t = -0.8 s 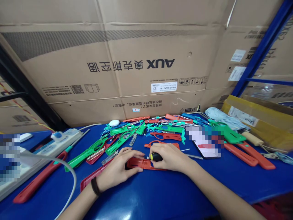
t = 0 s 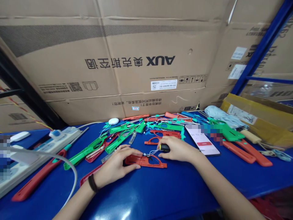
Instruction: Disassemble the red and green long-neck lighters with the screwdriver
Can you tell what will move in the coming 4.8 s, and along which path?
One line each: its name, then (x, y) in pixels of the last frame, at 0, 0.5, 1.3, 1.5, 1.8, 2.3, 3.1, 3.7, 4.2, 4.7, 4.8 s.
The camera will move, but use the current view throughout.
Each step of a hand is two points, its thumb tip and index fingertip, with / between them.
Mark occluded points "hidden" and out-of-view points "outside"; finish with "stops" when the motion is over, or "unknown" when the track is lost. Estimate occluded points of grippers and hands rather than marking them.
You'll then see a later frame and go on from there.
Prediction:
black and yellow screwdriver: (165, 148) (164, 145) (162, 155) (160, 153) (160, 152) (155, 156) (154, 157) (153, 155) (152, 159) (154, 163) (156, 161)
left hand: (141, 167)/(143, 157) (140, 166)/(142, 156) (141, 166)/(143, 157) (141, 166)/(143, 157) (141, 168)/(143, 158) (141, 169)/(144, 158) (144, 170)/(147, 160) (144, 169)/(147, 161) (144, 170)/(146, 159) (143, 167)/(147, 164) (143, 167)/(147, 165)
right hand: (161, 155)/(160, 150) (164, 149)/(161, 147) (158, 162)/(158, 162) (156, 160)/(157, 159) (152, 161)/(150, 156) (151, 163)/(151, 159) (152, 160)/(152, 159) (151, 160)/(150, 159) (152, 163)/(150, 160) (153, 167)/(149, 163) (153, 167)/(147, 161)

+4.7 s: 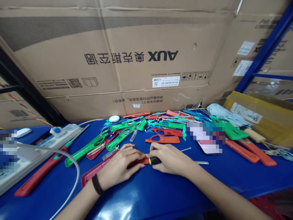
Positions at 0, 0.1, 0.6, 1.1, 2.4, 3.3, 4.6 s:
black and yellow screwdriver: (155, 161) (157, 159) (163, 153) (165, 159) (166, 159) (176, 148) (175, 148)
opened red long-neck lighter: (144, 161) (145, 160) (145, 160) (144, 158) (147, 156) stops
left hand: (144, 165)/(148, 162) (144, 165)/(148, 163) (143, 165)/(148, 160) (142, 164)/(146, 157) (146, 162)/(154, 157) (145, 163)/(153, 159) (156, 162)/(164, 152)
right hand: (154, 165)/(150, 161) (154, 165)/(148, 159) (157, 165)/(158, 157) (165, 161)/(159, 161) (164, 159)/(158, 158) (170, 151)/(166, 151) (168, 151)/(166, 150)

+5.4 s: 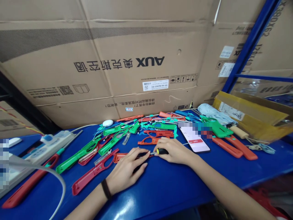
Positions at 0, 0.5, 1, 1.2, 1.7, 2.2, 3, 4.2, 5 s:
black and yellow screwdriver: (163, 151) (162, 150) (161, 152) (161, 152) (161, 153) (162, 151) (160, 152) (156, 157) (155, 155)
left hand: (144, 165)/(153, 155) (141, 158)/(147, 154) (141, 158)/(146, 156) (141, 158)/(146, 156) (141, 158)/(146, 156) (141, 158)/(146, 156) (142, 158)/(146, 157) (134, 157)/(135, 159) (138, 158)/(140, 159)
right hand: (158, 154)/(156, 154) (157, 154)/(155, 153) (158, 154)/(155, 155) (158, 154)/(154, 155) (162, 153)/(153, 156) (159, 153)/(148, 151) (160, 153)/(150, 155) (158, 156)/(153, 159) (155, 155)/(147, 155)

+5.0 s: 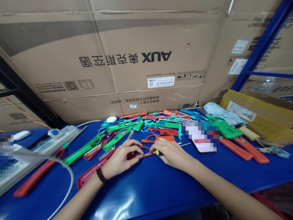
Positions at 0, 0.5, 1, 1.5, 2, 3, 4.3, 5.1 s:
black and yellow screwdriver: (159, 153) (157, 152) (156, 149) (156, 150) (155, 150) (156, 149) (141, 152) (143, 151)
opened red long-neck lighter: (140, 155) (138, 154) (137, 154) (137, 153) (138, 153) (136, 152) (126, 156) (127, 156)
left hand: (142, 155)/(144, 156) (133, 157)/(145, 157) (132, 158)/(142, 156) (137, 152)/(140, 154) (136, 151)/(141, 153) (133, 152)/(137, 151) (119, 151)/(124, 148) (120, 154)/(125, 150)
right hand: (159, 153)/(151, 153) (158, 152)/(150, 154) (157, 149)/(152, 152) (157, 150)/(149, 153) (156, 149)/(151, 155) (155, 151)/(149, 153) (135, 153)/(136, 153) (137, 152)/(136, 152)

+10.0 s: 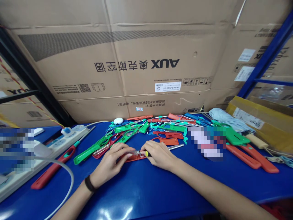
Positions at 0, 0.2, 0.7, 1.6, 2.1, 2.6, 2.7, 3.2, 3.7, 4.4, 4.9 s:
left hand: (130, 155)/(136, 151) (130, 155)/(136, 151) (130, 158)/(135, 154) (130, 158)/(134, 155) (131, 159)/(135, 157) (130, 155)/(134, 153) stops

